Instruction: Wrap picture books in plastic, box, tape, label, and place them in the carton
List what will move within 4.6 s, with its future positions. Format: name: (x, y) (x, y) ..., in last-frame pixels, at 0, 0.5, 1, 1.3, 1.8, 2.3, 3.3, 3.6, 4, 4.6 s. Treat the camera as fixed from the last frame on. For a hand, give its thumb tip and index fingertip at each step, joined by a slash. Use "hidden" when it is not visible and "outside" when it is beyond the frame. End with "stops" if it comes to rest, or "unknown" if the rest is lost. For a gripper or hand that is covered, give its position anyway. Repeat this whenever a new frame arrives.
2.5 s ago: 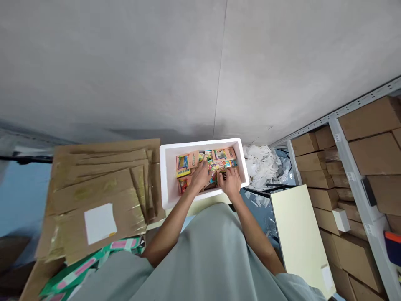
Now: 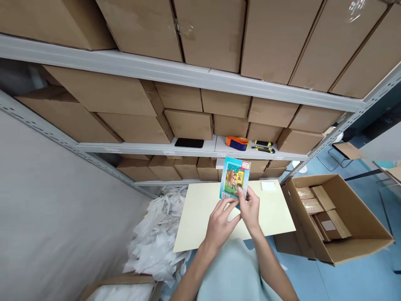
turquoise picture book: (235, 180) (222, 180) (233, 162) (235, 165) (235, 169) (236, 169) (228, 175) (226, 176) (237, 181) (243, 196)
left hand: (237, 209)/(239, 202) (207, 191)/(209, 189) (224, 183)/(224, 178) (232, 180)/(228, 171) (229, 173)/(228, 174) (240, 184)/(239, 174) (219, 184)/(219, 182) (223, 188)/(220, 185) (223, 191)/(215, 179) (228, 197)/(226, 189)
right hand: (238, 188)/(234, 191) (230, 180)/(227, 182) (225, 178)/(230, 168) (241, 167)/(235, 171) (245, 167)/(238, 168) (237, 175)/(234, 174) (244, 178)/(237, 177) (242, 179)/(239, 173) (243, 183)/(237, 184) (250, 198)/(248, 198)

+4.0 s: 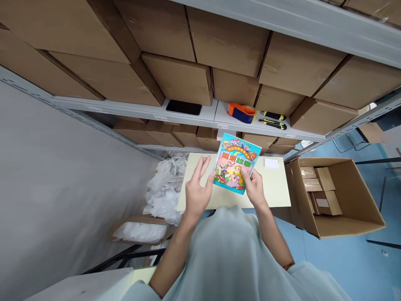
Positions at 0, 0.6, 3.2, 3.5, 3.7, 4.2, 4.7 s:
turquoise picture book: (236, 164) (241, 181) (204, 168) stops
translucent white wrapping sheet: hidden hidden (161, 212) (157, 213) (151, 215) (171, 191) (228, 176)
left hand: (217, 173)/(209, 157) (224, 180)/(222, 170) (157, 221)/(159, 221) (151, 217)/(157, 219) (145, 217)/(151, 218) (161, 196)/(166, 195) (225, 177)/(224, 178)
right hand: (241, 169)/(236, 166) (248, 186)/(246, 183) (166, 210)/(167, 210) (157, 221)/(155, 222) (150, 219)/(154, 219) (177, 197)/(181, 193) (227, 182)/(231, 178)

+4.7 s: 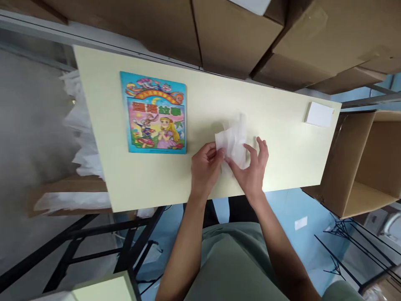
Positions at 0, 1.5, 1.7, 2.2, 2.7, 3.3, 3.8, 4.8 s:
translucent white wrapping sheet: (232, 142) (253, 137) (259, 137) (268, 139) (232, 141) (226, 138) (224, 140) (259, 142)
left hand: (228, 148)/(223, 146) (247, 147)/(228, 130) (246, 136)/(231, 127) (243, 141)/(236, 132) (221, 153)/(218, 152) (206, 137)/(201, 141) (259, 150)/(252, 133) (130, 129)/(121, 125)
right hand: (230, 155)/(240, 146) (298, 143)/(294, 147) (299, 150)/(298, 155) (309, 158)/(308, 158) (289, 158)/(286, 162) (288, 160)/(286, 163) (253, 150)/(259, 132) (175, 135)/(170, 124)

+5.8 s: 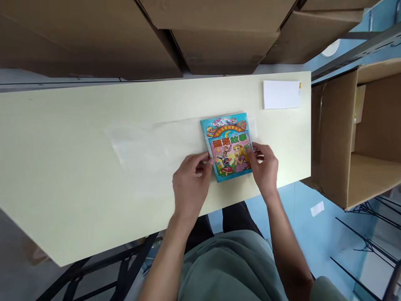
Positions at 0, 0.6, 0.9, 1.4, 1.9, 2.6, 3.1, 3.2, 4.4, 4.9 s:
turquoise picture book: (229, 146) (232, 145) (234, 144) (178, 155) (188, 156) (175, 167) (132, 171) (123, 171) outside outside
translucent white wrapping sheet: (179, 155) (180, 157) (172, 155) (151, 157) (169, 159) (151, 172) (109, 176) (98, 176) outside outside
left hand: (209, 159)/(208, 155) (147, 167)/(128, 177) (207, 168)/(205, 156) (146, 170)/(158, 172) (150, 170)/(145, 169) (148, 172)/(156, 168) (72, 201)/(97, 188) (68, 203)/(81, 188) outside outside
right hand: (250, 148)/(248, 146) (258, 146)/(255, 148) (256, 152)/(254, 151) (153, 198)/(150, 191) (203, 160)/(206, 152) (141, 197)/(144, 187) (134, 179)/(151, 163) (120, 179)/(141, 166) outside outside

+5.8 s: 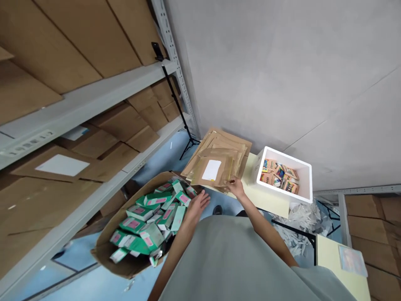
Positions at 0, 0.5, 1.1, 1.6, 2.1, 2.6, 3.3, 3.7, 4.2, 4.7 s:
small cardboard box with white label: (213, 169) (271, 171) outside outside outside outside outside outside outside outside
left hand: (204, 191)/(205, 192) (245, 186)/(245, 184) (371, 264)/(354, 252) (376, 297)/(373, 292) outside/(381, 299) outside outside outside outside outside
right hand: (222, 180)/(229, 183) (270, 206)/(270, 212) outside outside outside outside outside outside outside outside

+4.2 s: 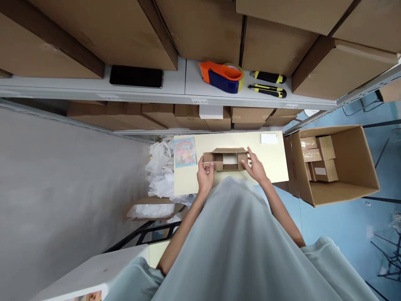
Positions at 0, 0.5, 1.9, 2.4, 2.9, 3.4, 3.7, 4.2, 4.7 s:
small cardboard box with white label: (227, 160) (225, 160) (225, 164) (226, 163) (227, 162) (227, 163) (223, 164) (208, 187) (208, 187)
orange and blue tape dispenser: (222, 76) (222, 76) (222, 76) (222, 76) (222, 76) (222, 76) (222, 76) (215, 72) (216, 134)
left hand: (212, 163)/(205, 156) (221, 169)/(219, 159) (211, 163)/(214, 157) (211, 163)/(212, 157) (212, 162)/(212, 158) (212, 163)/(212, 158) (211, 154)/(214, 151) (210, 97)/(212, 99) (213, 153)/(213, 148)
right hand: (243, 161)/(247, 147) (243, 151)/(241, 146) (241, 160)/(238, 157) (242, 160)/(239, 156) (242, 160)/(240, 156) (242, 160)/(240, 156) (238, 149)/(237, 147) (220, 86)/(223, 74) (214, 147)/(214, 139)

